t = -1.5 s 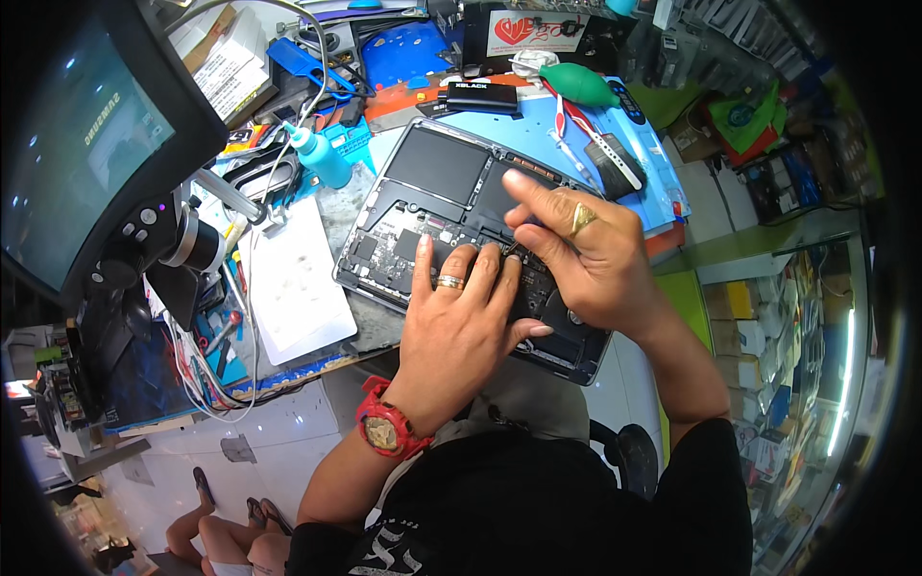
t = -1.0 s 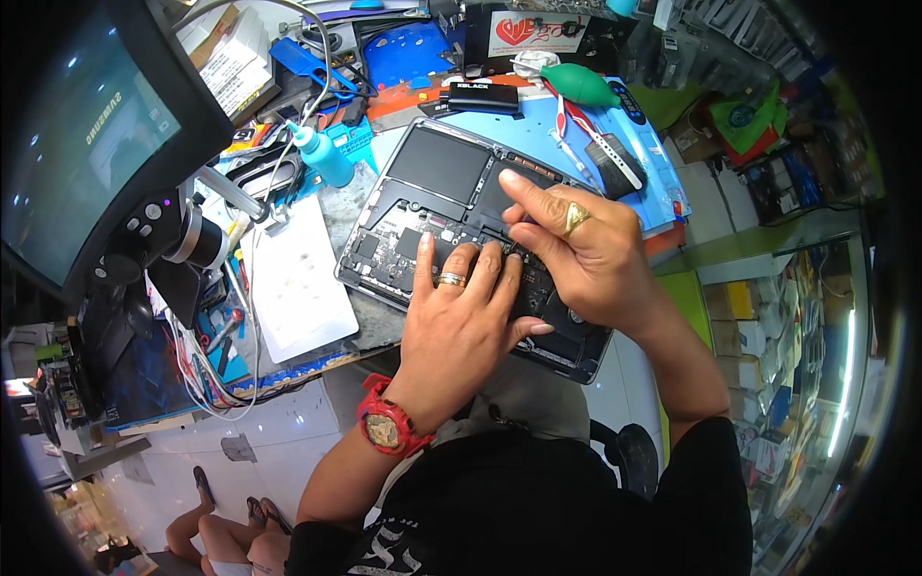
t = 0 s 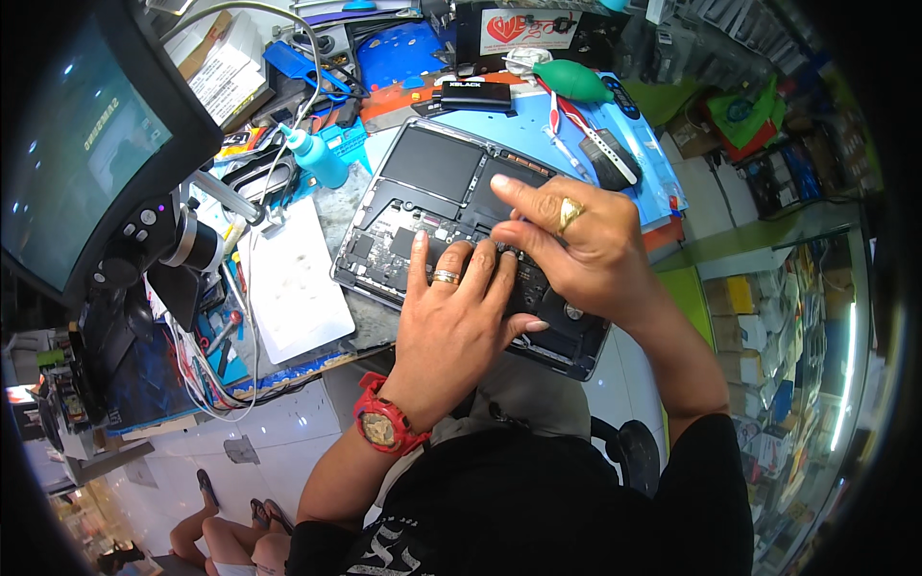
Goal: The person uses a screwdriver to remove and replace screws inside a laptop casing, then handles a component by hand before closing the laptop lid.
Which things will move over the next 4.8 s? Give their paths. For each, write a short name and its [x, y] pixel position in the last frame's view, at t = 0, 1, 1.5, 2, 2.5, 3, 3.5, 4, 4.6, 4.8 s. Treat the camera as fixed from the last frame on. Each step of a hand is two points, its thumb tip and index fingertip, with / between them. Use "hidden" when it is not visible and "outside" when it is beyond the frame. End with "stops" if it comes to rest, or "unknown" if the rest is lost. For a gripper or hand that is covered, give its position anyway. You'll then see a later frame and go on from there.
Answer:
blue-handled precision screwdriver: [519, 217] [525, 218] [526, 224] [551, 224] [619, 204] [621, 221] [619, 176] [571, 101] stops
left hand: [536, 321]/[513, 248] [537, 325]/[511, 253] [527, 322]/[493, 260] [533, 328]/[512, 266] [544, 331]/[515, 264] [543, 326]/[519, 261] [554, 331]/[514, 263] stops
right hand: [506, 234]/[490, 178] [515, 237]/[499, 176] [513, 236]/[498, 179] [540, 234]/[539, 174] [625, 200]/[639, 143] [624, 224]/[637, 167] [621, 173]/[634, 125] [562, 99]/[571, 74] stops

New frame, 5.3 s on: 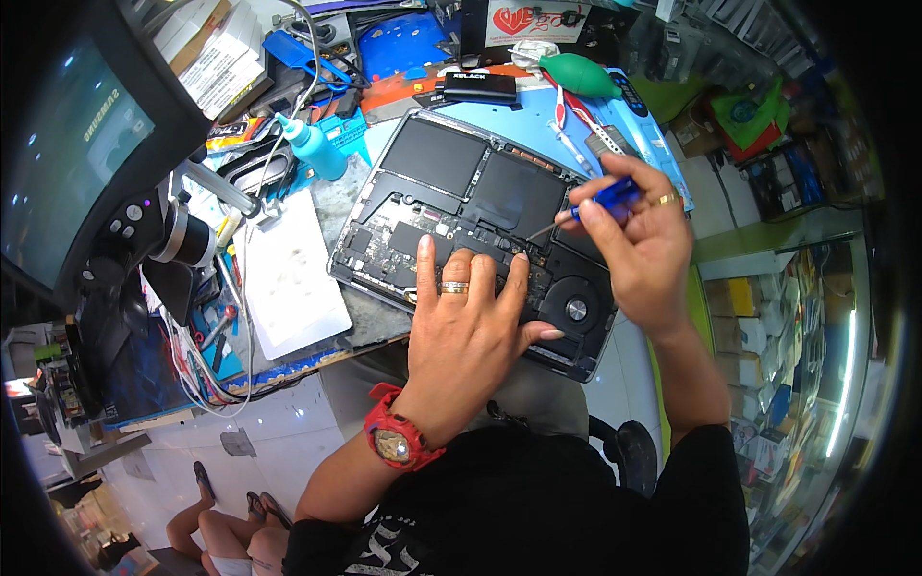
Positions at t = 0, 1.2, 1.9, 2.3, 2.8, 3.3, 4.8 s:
blue-handled precision screwdriver: [585, 209] [560, 233] [535, 225] [539, 219] [557, 217] [575, 218] [571, 229]
left hand: [552, 327]/[519, 255] [552, 330]/[515, 254] [552, 328]/[515, 255] [552, 329]/[514, 254] [553, 330]/[515, 255] [540, 318]/[518, 262] [511, 270]/[498, 267]
right hand: [590, 208]/[599, 155] [552, 241]/[567, 189] [527, 238]/[513, 177] [527, 240]/[519, 176] [540, 233]/[543, 165] [560, 219]/[583, 155] [558, 234]/[583, 167]

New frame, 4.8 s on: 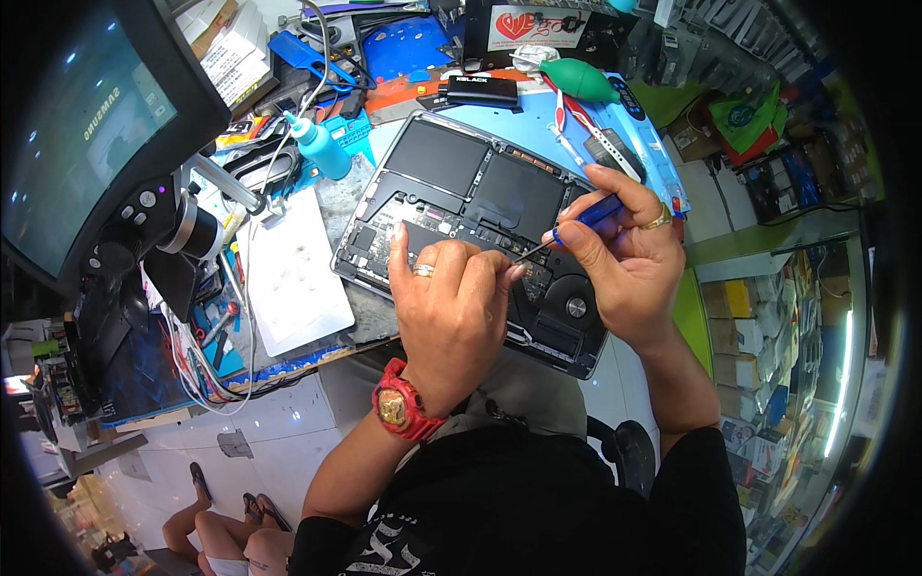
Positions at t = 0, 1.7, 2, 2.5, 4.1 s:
left hand: [511, 268]/[500, 265] [562, 315]/[521, 256] stops
right hand: [558, 232]/[582, 169] [550, 229]/[568, 176] [567, 228]/[580, 181] [570, 230]/[583, 186] [569, 238]/[580, 192]

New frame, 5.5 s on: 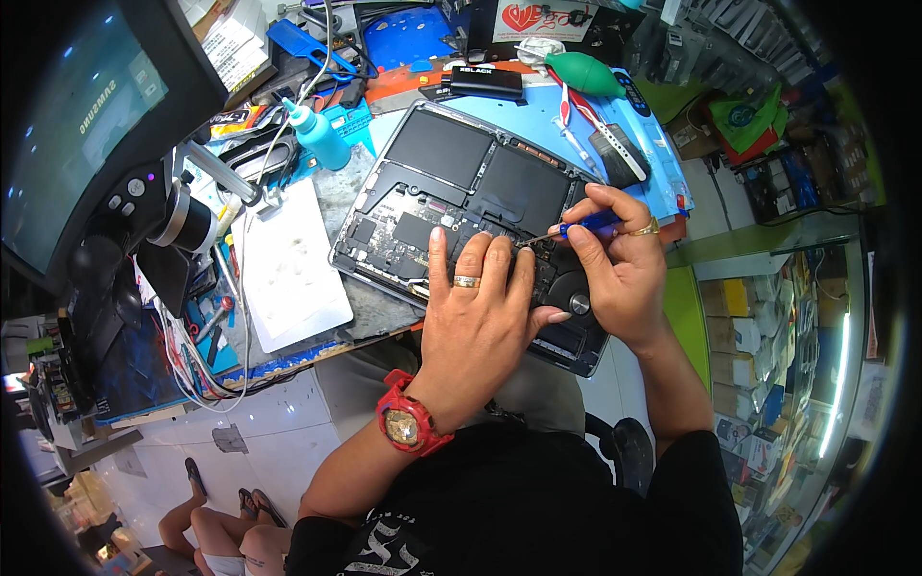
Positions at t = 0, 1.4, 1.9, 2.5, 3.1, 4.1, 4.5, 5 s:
blue-handled precision screwdriver: [573, 228] [560, 223] [550, 224] [559, 212] [547, 222] [546, 218] [549, 206] [551, 207]
right hand: [572, 232]/[582, 189] [548, 229]/[548, 171] [539, 234]/[535, 164] [539, 223]/[540, 151] [531, 224]/[534, 149] [534, 215]/[531, 156] stops

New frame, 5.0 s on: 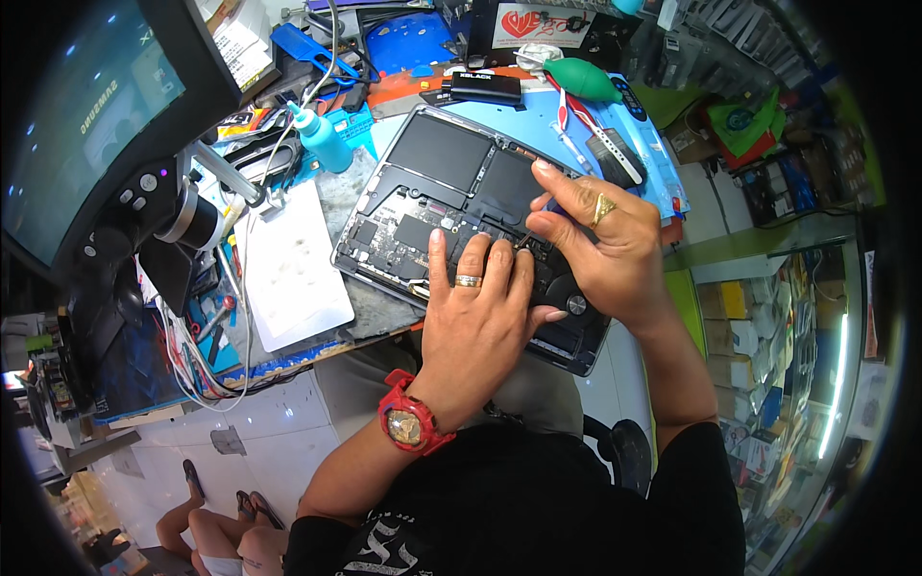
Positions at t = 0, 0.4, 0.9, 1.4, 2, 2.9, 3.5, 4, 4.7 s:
blue-handled precision screwdriver: [549, 209] [550, 211] [552, 214] [647, 180] [578, 98] [594, 160] [571, 215] [569, 218] [574, 222]
left hand: [556, 310]/[522, 250] [556, 313]/[521, 252] [551, 313]/[521, 252] [550, 317]/[527, 258] [542, 322]/[515, 263] [512, 268]/[496, 246] [508, 261]/[493, 260] stops
right hand: [539, 220]/[532, 163] [538, 215]/[537, 166] [537, 225]/[537, 166] [653, 176]/[676, 128] [570, 92]/[579, 67] [601, 149]/[608, 114] [583, 211]/[589, 159] [580, 216]/[588, 161] [584, 222]/[594, 163]

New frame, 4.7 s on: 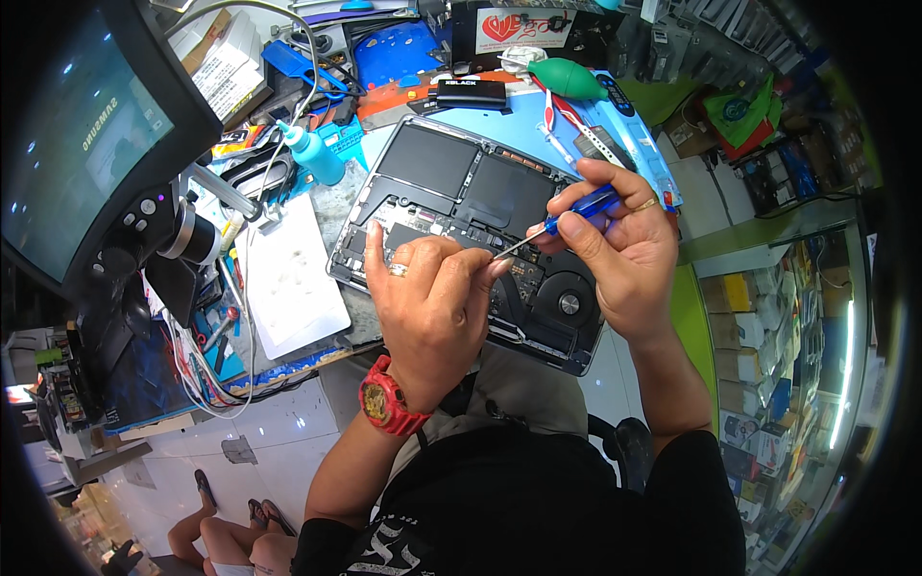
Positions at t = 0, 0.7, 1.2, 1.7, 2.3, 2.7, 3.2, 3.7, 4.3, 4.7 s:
blue-handled precision screwdriver: [558, 223] [585, 233] [576, 237] [566, 236] [557, 244] [561, 240] [563, 234] [559, 236] [567, 234] [562, 241]
left hand: [496, 263]/[483, 262] [522, 314]/[479, 272] stops
right hand: [567, 222]/[576, 163] [578, 240]/[592, 181] [568, 246]/[578, 188] [561, 247]/[554, 184] [567, 250]/[542, 195] [557, 249]/[543, 195] [550, 247]/[545, 192] [552, 245]/[551, 188] [554, 245]/[551, 187] [554, 250]/[547, 195]

